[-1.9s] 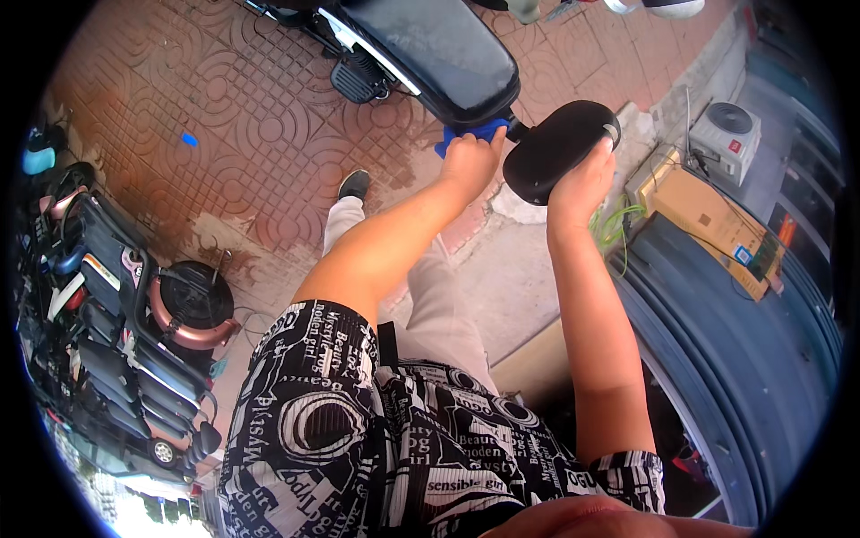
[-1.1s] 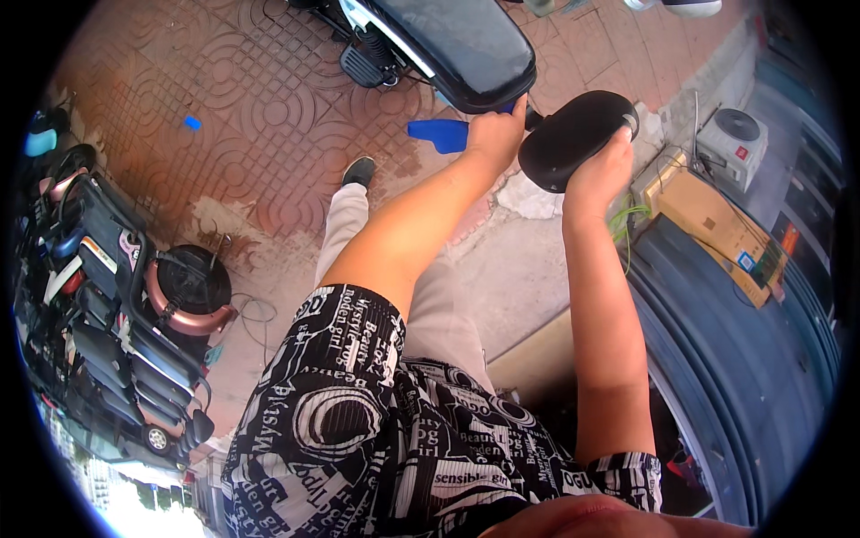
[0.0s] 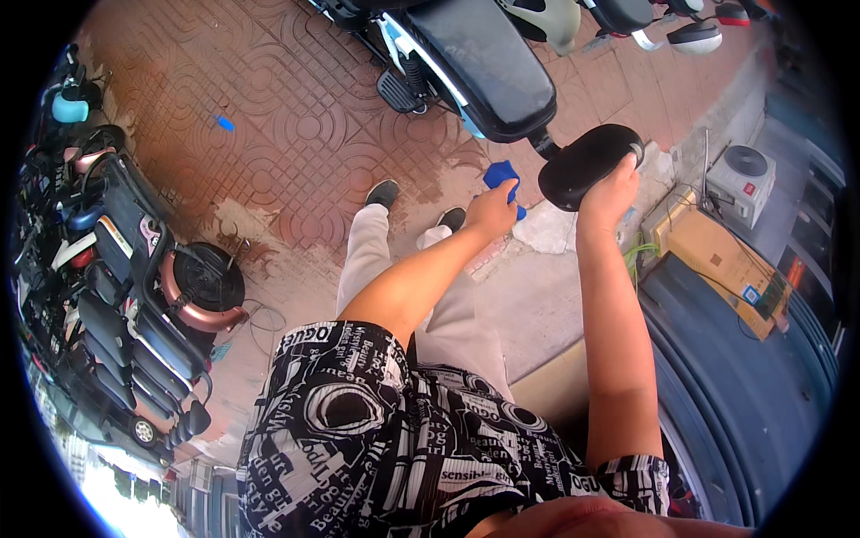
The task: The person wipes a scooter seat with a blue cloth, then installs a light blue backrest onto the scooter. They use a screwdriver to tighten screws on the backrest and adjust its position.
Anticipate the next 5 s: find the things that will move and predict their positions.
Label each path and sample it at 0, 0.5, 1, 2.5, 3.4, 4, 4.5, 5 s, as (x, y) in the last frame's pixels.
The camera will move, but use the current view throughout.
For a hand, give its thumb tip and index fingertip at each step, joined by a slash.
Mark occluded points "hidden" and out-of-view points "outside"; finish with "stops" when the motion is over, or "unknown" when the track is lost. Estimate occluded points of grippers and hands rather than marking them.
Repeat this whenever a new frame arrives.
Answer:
blue cloth: (503, 180) (407, 64) (489, 159) (509, 158) (525, 89) (421, 10) (527, 69) (536, 65)
left hand: (512, 203)/(514, 179) (449, 98)/(425, 66) (457, 147)/(449, 109) (567, 115)/(553, 110) (536, 142)/(561, 121) (474, 38)/outside (528, 71)/(529, 56) (547, 101)/(531, 84)
right hand: (631, 154)/(615, 156) (606, 136)/(604, 132) (601, 128)/(605, 129) (602, 144)/(610, 142) (603, 150)/(609, 146) (603, 154)/(610, 149) (603, 157)/(611, 154) (595, 154)/(608, 155)

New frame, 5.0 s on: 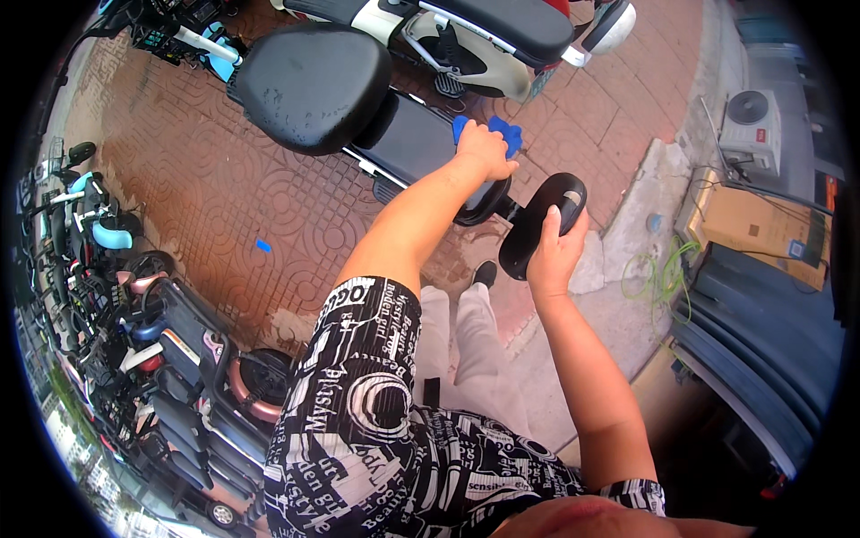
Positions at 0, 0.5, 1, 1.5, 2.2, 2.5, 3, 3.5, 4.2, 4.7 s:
blue cloth: (492, 133) (457, 141) (433, 161) (416, 238) (353, 75) (336, 46) (275, 91) (340, 104) (325, 46) (289, 66)
left hand: (513, 164)/(495, 152) (451, 154)/(458, 128) (462, 203)/(458, 186) (382, 247)/(390, 233) (404, 82)/(384, 50) (341, 26)/(328, 25) (278, 106)/(261, 102) (398, 132)/(381, 96) (301, 29)/(293, 31) (341, 100)/(319, 71)
right hand: (553, 208)/(573, 198) (558, 208)/(574, 197) (563, 195)/(577, 187) (545, 182)/(572, 173) (565, 215)/(585, 205) (573, 232)/(591, 222) (578, 231)/(599, 227) (571, 225)/(592, 217) (572, 234)/(592, 225) (564, 228)/(587, 221)

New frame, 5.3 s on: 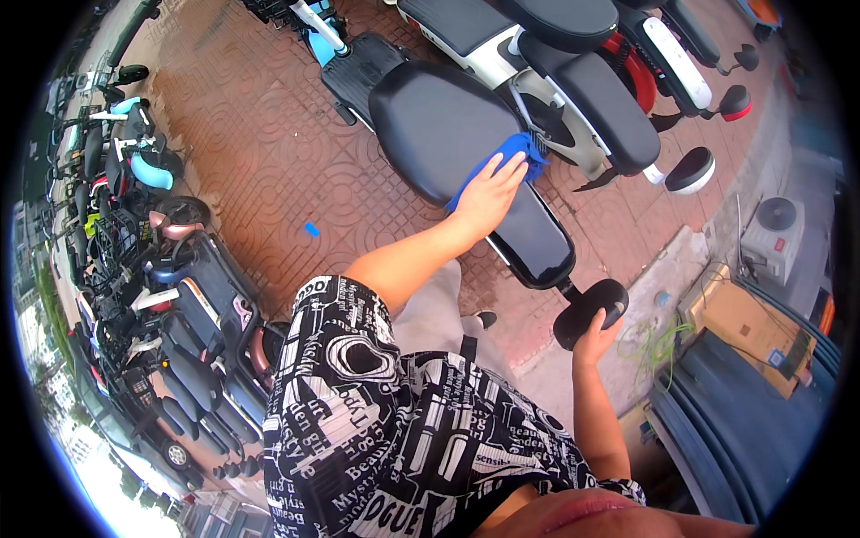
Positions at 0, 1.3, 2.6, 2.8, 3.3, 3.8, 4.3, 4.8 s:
blue cloth: (508, 161) (491, 139) (431, 430) (432, 433) (416, 478) stops
left hand: (505, 194)/(517, 176) (526, 146)/(512, 109) (413, 437)/(410, 429) (426, 443)/(422, 438) (415, 485)/(411, 485) (421, 471)/(425, 470) (496, 426)/(501, 423) (435, 442)/(440, 439)
right hand: (602, 310)/(617, 304) (603, 306)/(618, 300) (533, 295)/(539, 279) (513, 279)/(518, 266) (502, 266)/(506, 256) (529, 250)/(532, 246) (547, 310)/(548, 308) (576, 337)/(578, 335)

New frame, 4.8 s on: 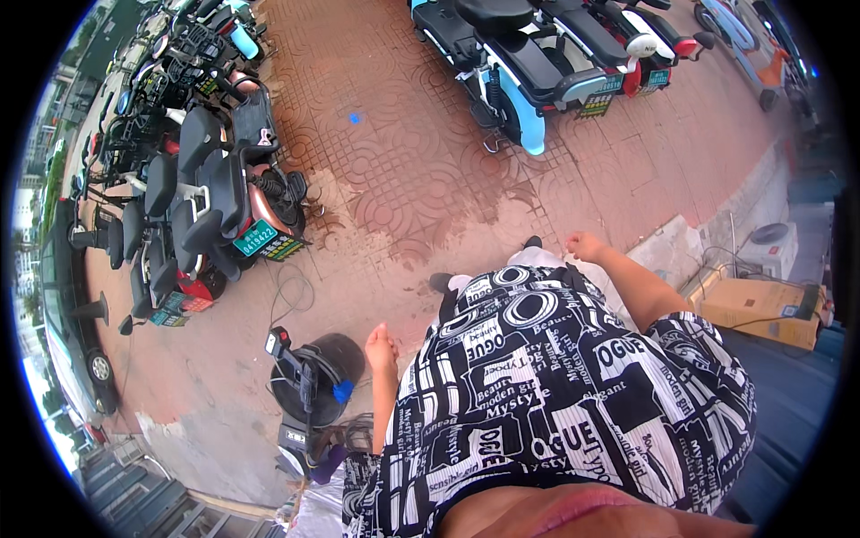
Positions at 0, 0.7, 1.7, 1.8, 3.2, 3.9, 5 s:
right hand: (564, 243)/(566, 247) (599, 263)/(595, 259) (584, 131)/(596, 129) (582, 126)/(596, 125) (617, 236)/(613, 237) (629, 280)/(632, 285) (579, 119)/(577, 101)

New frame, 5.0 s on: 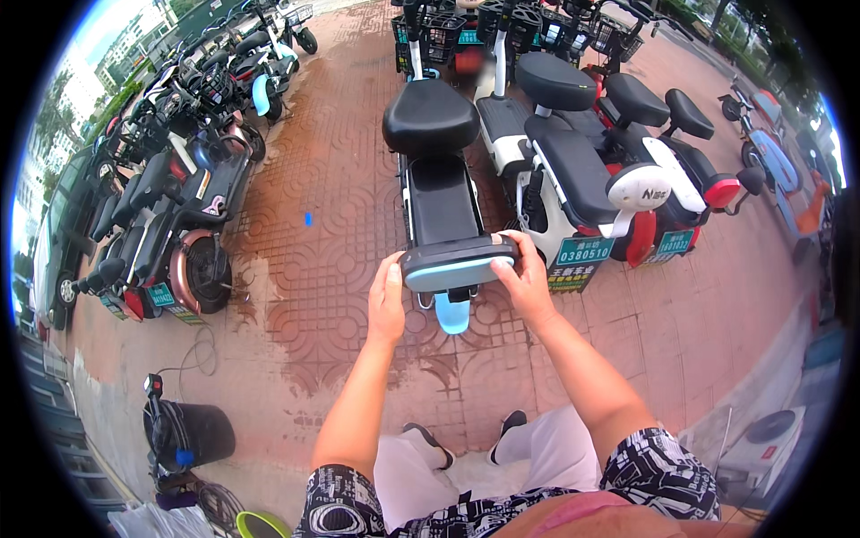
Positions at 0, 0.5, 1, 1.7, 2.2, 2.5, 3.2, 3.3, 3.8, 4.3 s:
left hand: (396, 264)/(411, 253) (370, 240)/(398, 223) (386, 235)/(411, 216) (398, 224)/(423, 213) (422, 240)/(429, 211) (431, 249)/(432, 213) (435, 260)/(433, 216) (438, 260)/(436, 217) (443, 261)/(442, 222) (446, 261)/(441, 222)
right hand: (494, 260)/(503, 233) (492, 226)/(491, 215) (520, 209)/(494, 205) (536, 195)/(503, 184) (557, 192)/(531, 176) (568, 193)/(542, 184) (581, 195)/(553, 176) (584, 194)/(558, 179) (582, 194)/(564, 186) (583, 196)/(561, 191)

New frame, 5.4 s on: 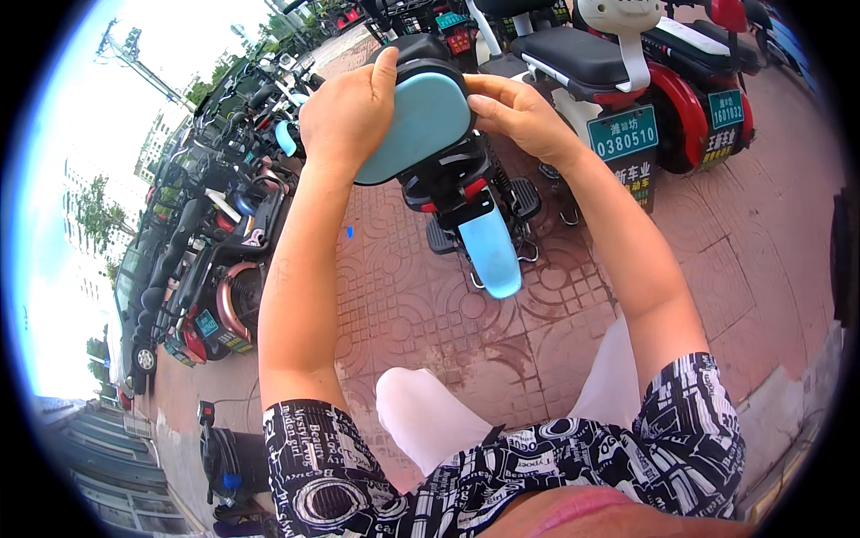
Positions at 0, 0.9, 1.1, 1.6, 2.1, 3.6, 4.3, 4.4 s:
left hand: (393, 55)/(379, 91) (383, 62)/(369, 93) (385, 61)/(372, 92) (389, 59)/(383, 85) (407, 47)/(410, 68) (420, 43)/(412, 69) (409, 45)/(412, 75) (410, 42)/(413, 72)
right hand: (470, 98)/(451, 83) (457, 113)/(435, 80) (458, 117)/(434, 82) (450, 90)/(441, 49) (449, 99)/(426, 62) (428, 41)/(430, 54) (429, 37)/(439, 51) (431, 35)/(441, 49)

